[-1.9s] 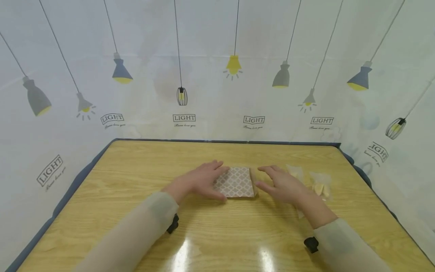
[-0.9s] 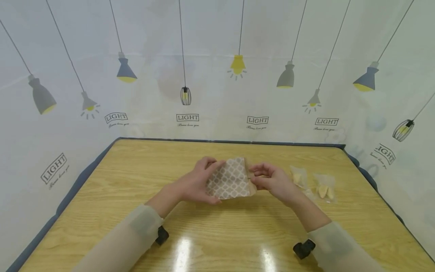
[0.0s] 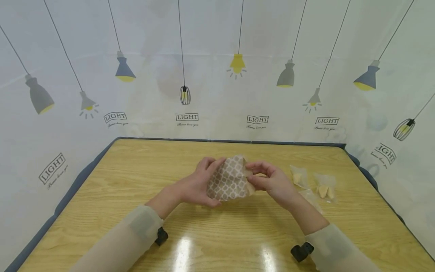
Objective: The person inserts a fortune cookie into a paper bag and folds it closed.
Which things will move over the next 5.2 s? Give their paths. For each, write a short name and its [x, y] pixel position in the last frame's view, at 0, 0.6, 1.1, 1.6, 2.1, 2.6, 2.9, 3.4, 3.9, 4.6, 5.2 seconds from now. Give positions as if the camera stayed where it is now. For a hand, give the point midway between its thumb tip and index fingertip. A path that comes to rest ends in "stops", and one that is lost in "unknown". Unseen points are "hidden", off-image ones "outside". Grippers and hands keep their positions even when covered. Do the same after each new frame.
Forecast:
right hand: [245, 172] [241, 178] [244, 172] [246, 169] [245, 170] [242, 167] [241, 179] [249, 169] [264, 169] [311, 192] [305, 194]

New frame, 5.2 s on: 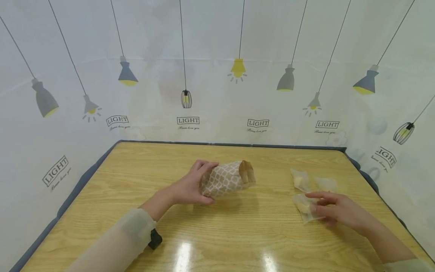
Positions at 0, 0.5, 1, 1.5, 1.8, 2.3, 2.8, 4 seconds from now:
fortune cookie in clear wrapper: [308, 208] [306, 205] [295, 193] [282, 183] [271, 177] [256, 176] [254, 175] [246, 174]
right hand: [306, 197] [304, 198] [292, 184] [279, 177] [272, 172] [260, 170] [256, 170] [248, 173]

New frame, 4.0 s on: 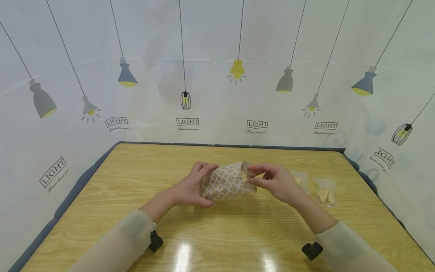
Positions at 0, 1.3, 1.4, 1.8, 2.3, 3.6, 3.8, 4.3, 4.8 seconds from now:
fortune cookie in clear wrapper: [326, 194] [326, 194] [326, 194] [326, 194] [323, 195] [275, 174] [265, 174] [257, 177] [253, 175]
right hand: [248, 174] [312, 176] [316, 177] [323, 184] [322, 187] [285, 167] [277, 166] [262, 169] [256, 169]

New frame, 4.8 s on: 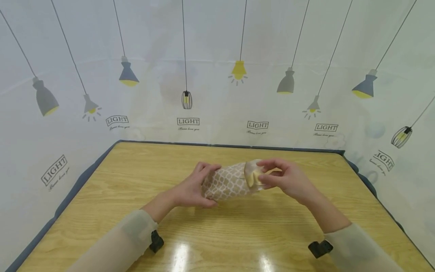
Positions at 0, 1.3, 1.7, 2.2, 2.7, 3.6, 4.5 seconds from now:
right hand: [256, 170] [254, 173] [251, 173] [247, 175] [263, 173] [294, 176] [290, 179]

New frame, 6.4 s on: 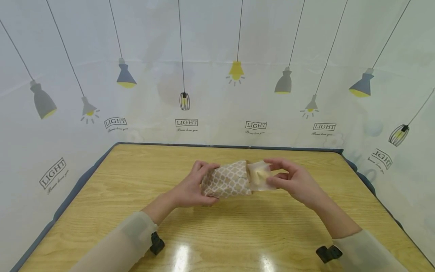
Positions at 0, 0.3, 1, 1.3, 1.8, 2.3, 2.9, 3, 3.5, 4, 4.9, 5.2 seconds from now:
patterned brown paper bag: [228, 179] [229, 180] [228, 180] [229, 180] [229, 180] [230, 181] [231, 181] [231, 181] [231, 181] [226, 172] [234, 168] [237, 171]
fortune cookie in clear wrapper: [260, 175] [259, 175] [260, 174] [258, 175] [253, 176] [252, 178] [251, 178] hidden hidden hidden hidden hidden
right hand: [264, 169] [263, 168] [264, 166] [261, 168] [258, 169] [254, 174] [250, 176] [250, 176] [250, 176] [257, 176] [246, 168] [250, 166]

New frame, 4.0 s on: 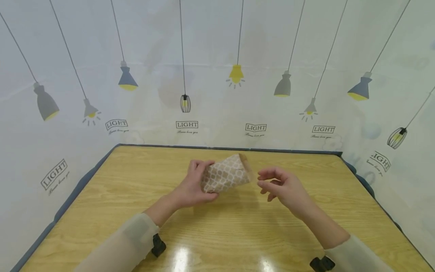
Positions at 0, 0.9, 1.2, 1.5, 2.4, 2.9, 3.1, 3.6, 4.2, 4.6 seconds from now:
patterned brown paper bag: [226, 174] [234, 170] [237, 173] [238, 175] [233, 183] [234, 181] [235, 182] [236, 179] [234, 183] [237, 184]
left hand: [216, 177] [225, 177] [227, 177] [226, 175] [223, 173] [223, 176] [223, 178] [225, 179] stops
right hand: [257, 177] [246, 170] [250, 168] [250, 170] [246, 179] [247, 181] [247, 183] [248, 183] [245, 180] [248, 183]

